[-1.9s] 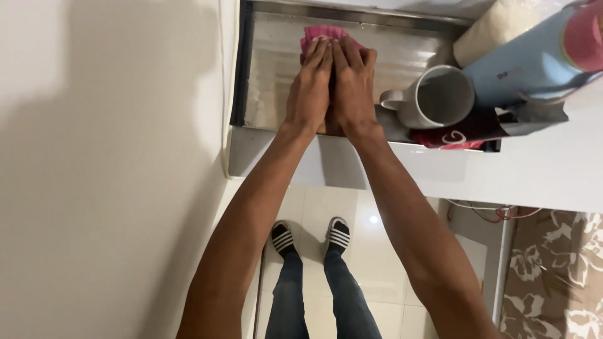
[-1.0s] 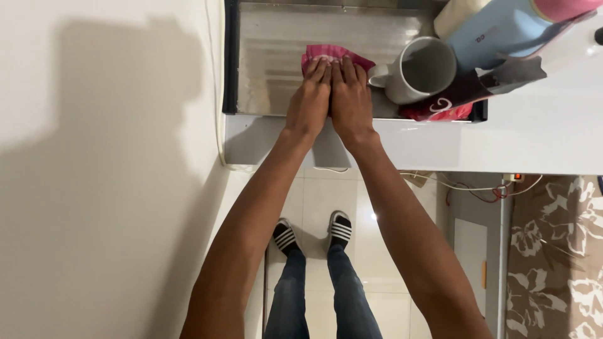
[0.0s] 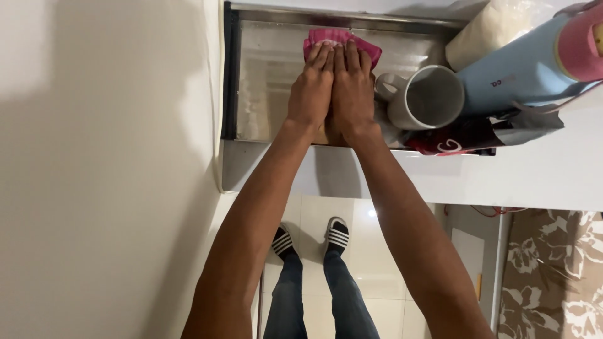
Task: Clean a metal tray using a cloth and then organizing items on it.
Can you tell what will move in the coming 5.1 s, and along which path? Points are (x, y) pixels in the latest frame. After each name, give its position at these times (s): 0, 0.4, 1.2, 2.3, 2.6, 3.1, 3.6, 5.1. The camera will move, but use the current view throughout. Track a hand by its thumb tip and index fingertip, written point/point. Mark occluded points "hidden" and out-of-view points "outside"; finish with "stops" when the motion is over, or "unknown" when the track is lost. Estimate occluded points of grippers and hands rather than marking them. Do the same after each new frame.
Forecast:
pink checkered cloth: (341, 42) (331, 35) (301, 26) (260, 30) (250, 36) (250, 70) (263, 92) (231, 59)
left hand: (325, 75)/(331, 48) (314, 69)/(322, 40) (285, 64)/(290, 32) (253, 65)/(248, 36) (251, 58)/(247, 38) (256, 99)/(252, 72) (260, 124)/(256, 100) (234, 94)/(222, 68)
right hand: (335, 81)/(340, 46) (324, 75)/(329, 37) (293, 65)/(297, 28) (263, 62)/(255, 32) (260, 71)/(252, 36) (264, 108)/(255, 71) (271, 130)/(258, 99) (241, 96)/(224, 65)

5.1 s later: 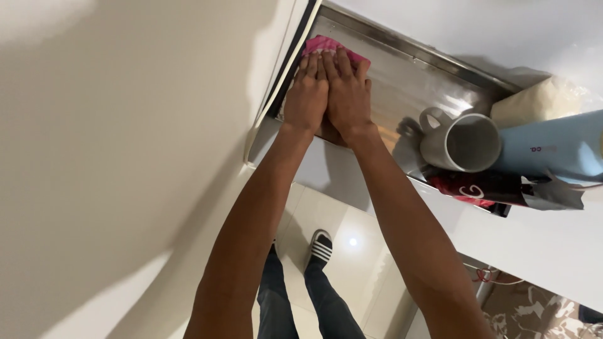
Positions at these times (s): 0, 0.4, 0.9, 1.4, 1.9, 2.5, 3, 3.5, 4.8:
pink checkered cloth: (333, 50) (334, 46) (333, 36) (339, 33) (339, 41) (354, 79) (358, 72) (358, 62) (355, 33)
left hand: (320, 82)/(320, 56) (322, 78)/(323, 52) (323, 70)/(323, 44) (328, 66)/(331, 36) (337, 77)/(341, 46) (347, 113)/(354, 85) (346, 103)/(350, 75) (343, 94)/(348, 68) (347, 67)/(352, 37)
right hand: (328, 86)/(326, 52) (330, 84)/(328, 48) (328, 76)/(329, 39) (339, 63)/(338, 35) (346, 77)/(347, 47) (359, 118)/(359, 86) (354, 105)/(357, 75) (351, 96)/(355, 66) (356, 63)/(358, 37)

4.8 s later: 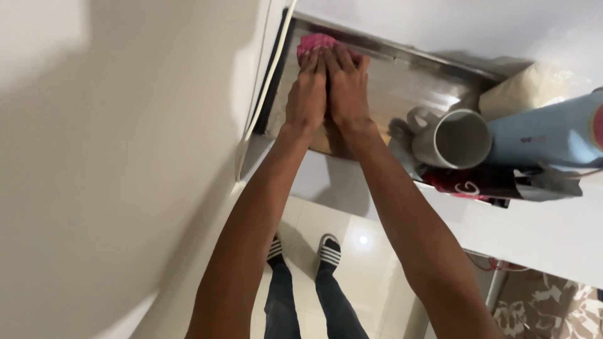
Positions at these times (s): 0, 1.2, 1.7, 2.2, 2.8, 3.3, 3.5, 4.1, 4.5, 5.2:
pink checkered cloth: (321, 44) (370, 105) (366, 89) (360, 75) (359, 64) (342, 70) (327, 83) (298, 105) (299, 101) (290, 85)
left hand: (319, 78)/(320, 48) (354, 135)/(361, 109) (348, 119)/(354, 93) (341, 106)/(349, 78) (341, 98)/(349, 68) (339, 103)/(347, 74) (328, 114)/(334, 85) (301, 132)/(303, 106) (295, 128)/(295, 104) (288, 115)/(286, 89)
right hand: (327, 74)/(324, 48) (370, 137)/(371, 110) (361, 122)/(364, 93) (356, 106)/(357, 77) (356, 94)/(357, 66) (349, 106)/(352, 76) (335, 116)/(338, 87) (311, 138)/(305, 110) (304, 135)/(299, 104) (294, 120)/(291, 87)

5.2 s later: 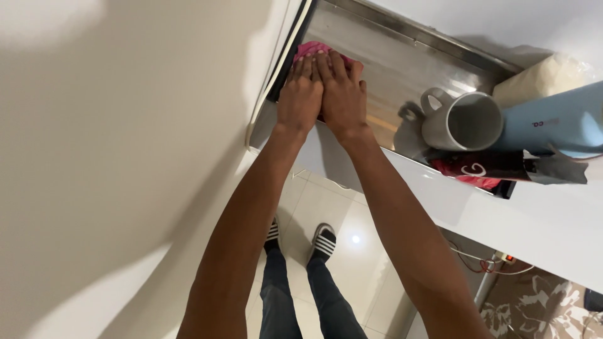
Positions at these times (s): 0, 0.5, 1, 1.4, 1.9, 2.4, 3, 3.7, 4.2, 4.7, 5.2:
pink checkered cloth: (318, 52) (318, 45) (315, 37) (313, 34) (309, 28) (312, 26) (331, 28) (385, 76) (388, 84) (391, 68) (388, 53)
left hand: (312, 84)/(313, 57) (310, 76)/(312, 50) (309, 69)/(310, 42) (308, 65)/(308, 40) (306, 62)/(306, 36) (307, 58)/(307, 35) (325, 64)/(333, 30) (368, 110)/(385, 78) (375, 112)/(385, 87) (374, 96)/(383, 72) (375, 81)/(382, 57)
right hand: (318, 88)/(320, 53) (319, 77)/(318, 46) (315, 72)/(314, 40) (313, 72)/(313, 36) (310, 64)/(311, 30) (312, 62)/(312, 27) (338, 63)/(336, 31) (385, 117)/(391, 83) (382, 123)/(394, 89) (388, 100)/(394, 71) (383, 86)/(393, 56)

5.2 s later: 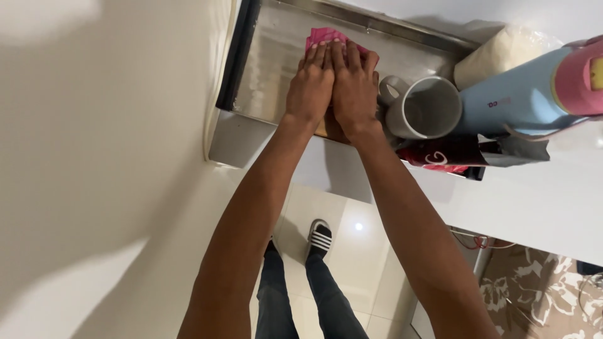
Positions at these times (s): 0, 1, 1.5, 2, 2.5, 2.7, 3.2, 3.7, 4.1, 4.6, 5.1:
pink checkered cloth: (332, 40) (330, 21) (309, 22) (289, 22) (274, 20) (266, 23) (265, 28) (307, 100) (316, 165) (313, 258) (349, 267)
left hand: (325, 71)/(327, 45) (310, 52)/(315, 23) (291, 54)/(294, 25) (272, 56)/(275, 27) (258, 56)/(258, 24) (253, 55)/(252, 26) (264, 67)/(261, 31) (314, 111)/(286, 78) (307, 173)/(282, 141) (309, 268)/(282, 221) (315, 286)/(291, 233)
right hand: (332, 76)/(336, 43) (319, 53)/(326, 13) (302, 57)/(302, 16) (282, 53)/(281, 17) (267, 50)/(265, 15) (261, 52)/(259, 19) (268, 56)/(263, 29) (324, 119)/(312, 100) (330, 186)/(341, 156) (369, 242)/(359, 207) (397, 284)/(367, 251)

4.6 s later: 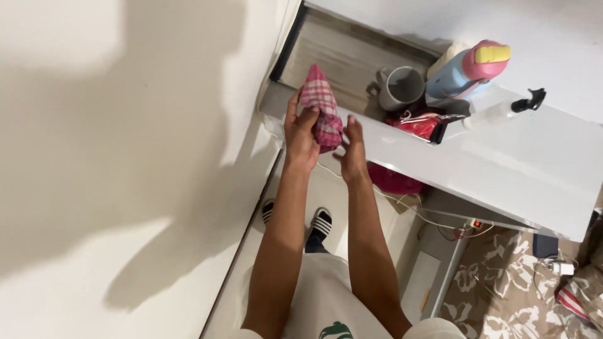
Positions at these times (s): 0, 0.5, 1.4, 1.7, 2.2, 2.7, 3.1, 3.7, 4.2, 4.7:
pink checkered cloth: (321, 108) (340, 114) (343, 137) (341, 127) (340, 114) (349, 121) (347, 125) (330, 117) (336, 110) (337, 111)
left hand: (319, 108)/(308, 87) (321, 113)/(312, 94) (336, 135)/(318, 112) (331, 125)/(326, 113) (324, 109)/(322, 97) (340, 120)/(334, 104) (337, 124)/(328, 107) (316, 122)/(304, 95) (346, 108)/(337, 82) (401, 102)/(392, 76)
right hand: (353, 120)/(352, 117) (363, 119)/(351, 112) (366, 134)/(363, 135) (367, 122)/(364, 123) (359, 115)/(376, 100) (367, 129)/(382, 113) (366, 132)/(381, 116) (350, 124)/(361, 113) (373, 116)/(397, 98) (384, 109)/(429, 96)

